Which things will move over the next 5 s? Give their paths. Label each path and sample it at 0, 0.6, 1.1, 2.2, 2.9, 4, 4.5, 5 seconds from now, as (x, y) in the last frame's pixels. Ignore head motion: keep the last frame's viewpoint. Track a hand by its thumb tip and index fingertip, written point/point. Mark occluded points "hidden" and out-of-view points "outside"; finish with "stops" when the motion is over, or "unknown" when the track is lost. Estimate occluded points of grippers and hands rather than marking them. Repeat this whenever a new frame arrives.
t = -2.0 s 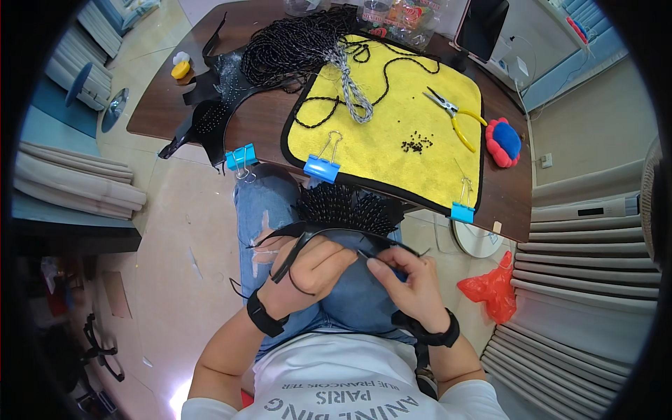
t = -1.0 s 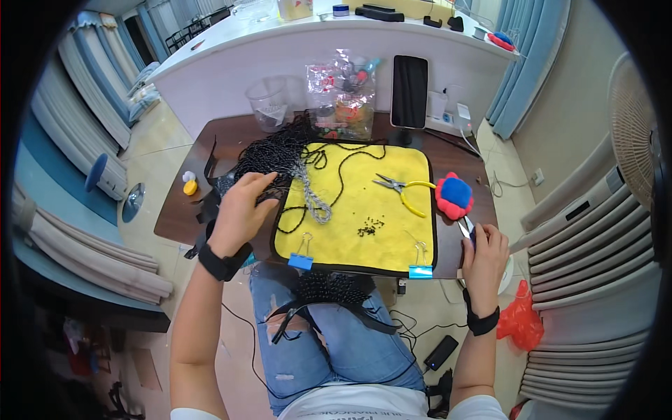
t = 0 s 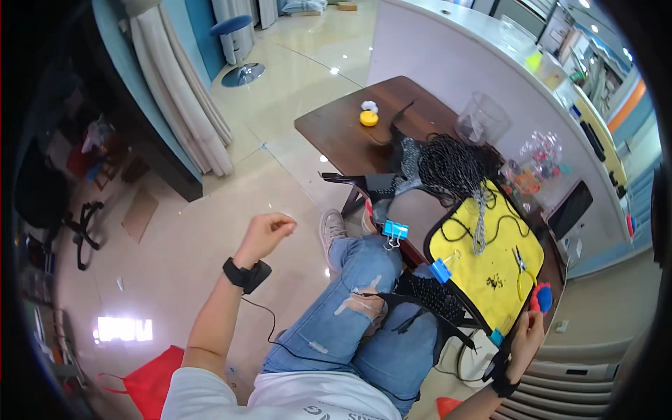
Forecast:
thin black thread: hidden (350, 294) (329, 359) (378, 368) outside outside (422, 411) (419, 387)
sewing needle: hidden hidden hidden hidden hidden hidden (440, 390) (407, 392)
left hand: (291, 227)/(293, 225) (345, 297)/(350, 289) (318, 360)/(318, 358) (373, 368)/(378, 365) outside outside outside/(421, 413) (421, 382)/(428, 374)
right hand: (524, 315)/(525, 319) (541, 337)/(534, 340) (382, 386)/(381, 387) (421, 380)/(425, 377) (420, 380)/(421, 379) (480, 392)/(485, 390) (442, 398)/(446, 391) (416, 398)/(415, 390)

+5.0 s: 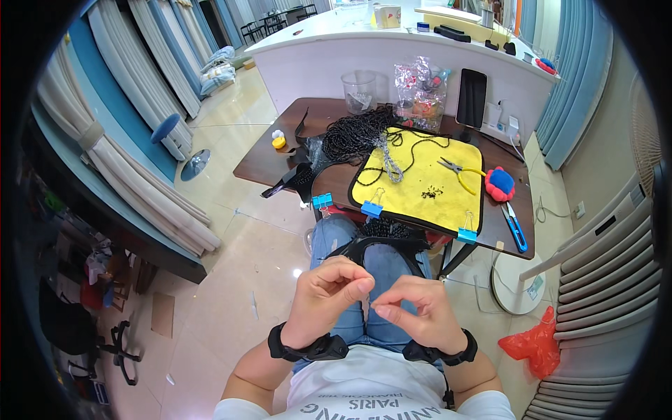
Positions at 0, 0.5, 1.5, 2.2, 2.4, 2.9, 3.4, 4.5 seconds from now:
thin black thread: (371, 292) (382, 290) (390, 287) (386, 289) (393, 291) hidden hidden hidden
sewing needle: (371, 306) (383, 298) (396, 293) (394, 294) (393, 295) (421, 283) (429, 280) hidden
left hand: (367, 285)/(372, 277) (371, 294)/(378, 288) (382, 298)/(382, 292) (376, 290)/(379, 286) (382, 293)/(386, 290) (378, 292)/(383, 283) (313, 256)/(366, 255) (329, 251)/(359, 247)
right hand: (384, 309)/(379, 302) (392, 305)/(389, 297) (406, 303)/(405, 297) unknown

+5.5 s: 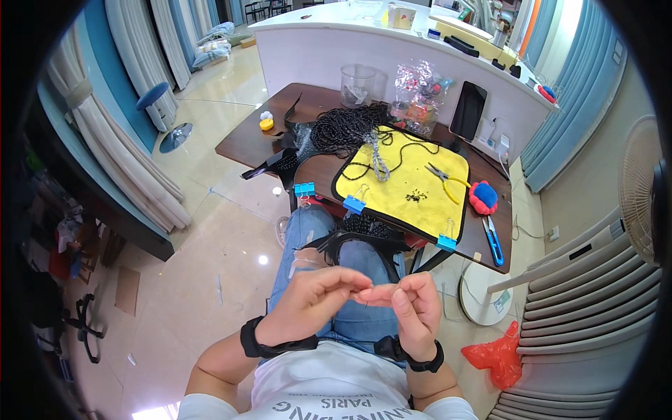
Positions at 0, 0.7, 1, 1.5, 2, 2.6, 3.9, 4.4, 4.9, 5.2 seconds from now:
thin black thread: (362, 293) (338, 331) (319, 348) (314, 337) (351, 278) (353, 289) hidden (355, 292) (353, 297) (350, 298)
sewing needle: hidden hidden hidden hidden (356, 281) (356, 297) hidden (358, 298) (355, 301) (349, 301)
left hand: (349, 288)/(362, 280) (343, 417)/(359, 408) outside outside (339, 287)/(347, 278) (340, 295)/(350, 283) unknown
right hand: (399, 292)/(397, 291) outside (440, 339)/(438, 331) (412, 321)/(414, 313) (374, 301)/(373, 294) (364, 306)/(364, 296) unknown

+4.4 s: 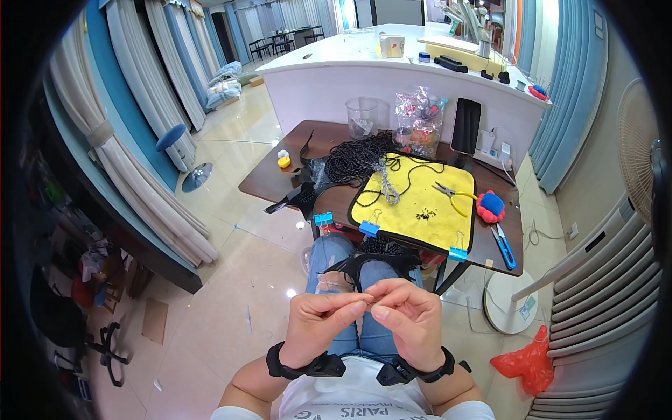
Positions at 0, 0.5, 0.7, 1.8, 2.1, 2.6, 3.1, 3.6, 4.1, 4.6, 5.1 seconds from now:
thin black thread: (370, 302) (367, 305) (365, 306) (180, 317) (186, 346) (197, 378) (210, 386) (225, 366) (228, 358) (265, 301) (266, 304)
sewing needle: (371, 306) (368, 308) (364, 309) hidden hidden hidden hidden hidden hidden (274, 290) (273, 304)
left hand: (357, 308)/(364, 299) (355, 310)/(363, 301) (352, 306)/(361, 304) (96, 407)/(98, 402) unknown
right hand: (377, 314)/(376, 309) (374, 317)/(374, 310) (370, 318)/(369, 309) (299, 215)/(295, 214) (309, 208)/(307, 209) (315, 206)/(317, 204) (308, 218)/(310, 215) (308, 226)/(305, 225) (260, 300)/(247, 302) (292, 286)/(282, 285) (290, 308)/(284, 305)

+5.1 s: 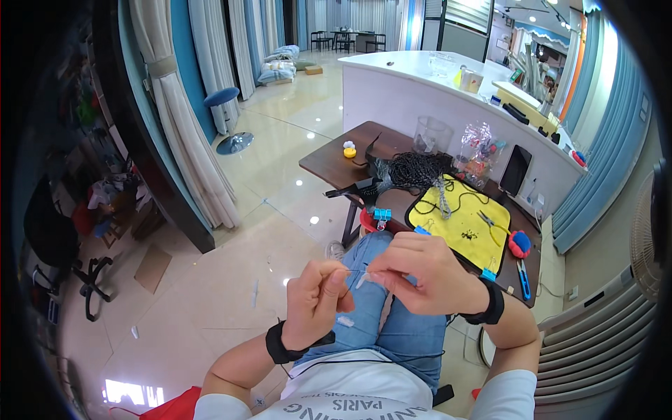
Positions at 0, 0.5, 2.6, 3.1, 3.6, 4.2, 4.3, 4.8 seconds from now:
thin black thread: (355, 271) (359, 266) (337, 205) (334, 200) (327, 221) (311, 268) (307, 262) (326, 257)
left hand: (340, 273)/(344, 274) (339, 262)/(344, 265) (256, 167)/(255, 166) (268, 158)/(269, 158) (244, 150)/(248, 150) (259, 178)/(262, 180) (272, 186)/(274, 191) (308, 207)/(310, 211)
right hand: (378, 278)/(377, 274) (399, 275)/(387, 273) unknown

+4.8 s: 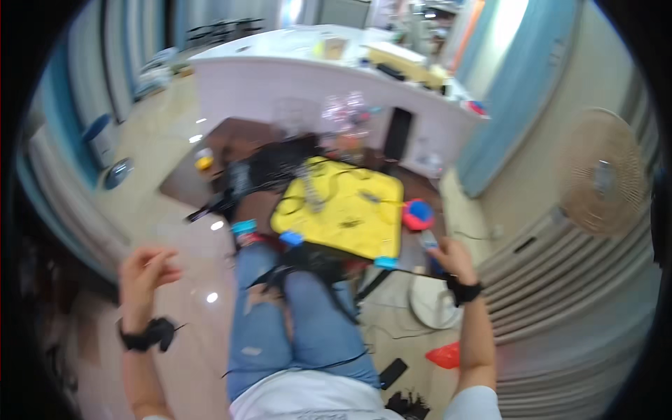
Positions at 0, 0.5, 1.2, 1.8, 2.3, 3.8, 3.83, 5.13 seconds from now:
blue thread snips: (432, 247) (399, 263) (304, 302) (439, 240) (433, 248) stops
thin black thread: (188, 308) (202, 298) (228, 293) (234, 253) hidden (283, 301) (282, 302) (327, 285)
left hand: (158, 253)/(164, 255) (197, 276)/(198, 281) (218, 282)/(219, 286) (224, 256)/(227, 256) (226, 276)/(228, 272) (277, 296)/(278, 296) (276, 294)/(277, 294) (341, 339)/(342, 336)
right hand: (429, 251)/(442, 252) (353, 295)/(351, 286) (299, 297)/(309, 288) (435, 240)/(441, 239) (427, 227)/(427, 221) (428, 208)/(429, 207) (430, 208)/(430, 207) (304, 226)/(324, 200)

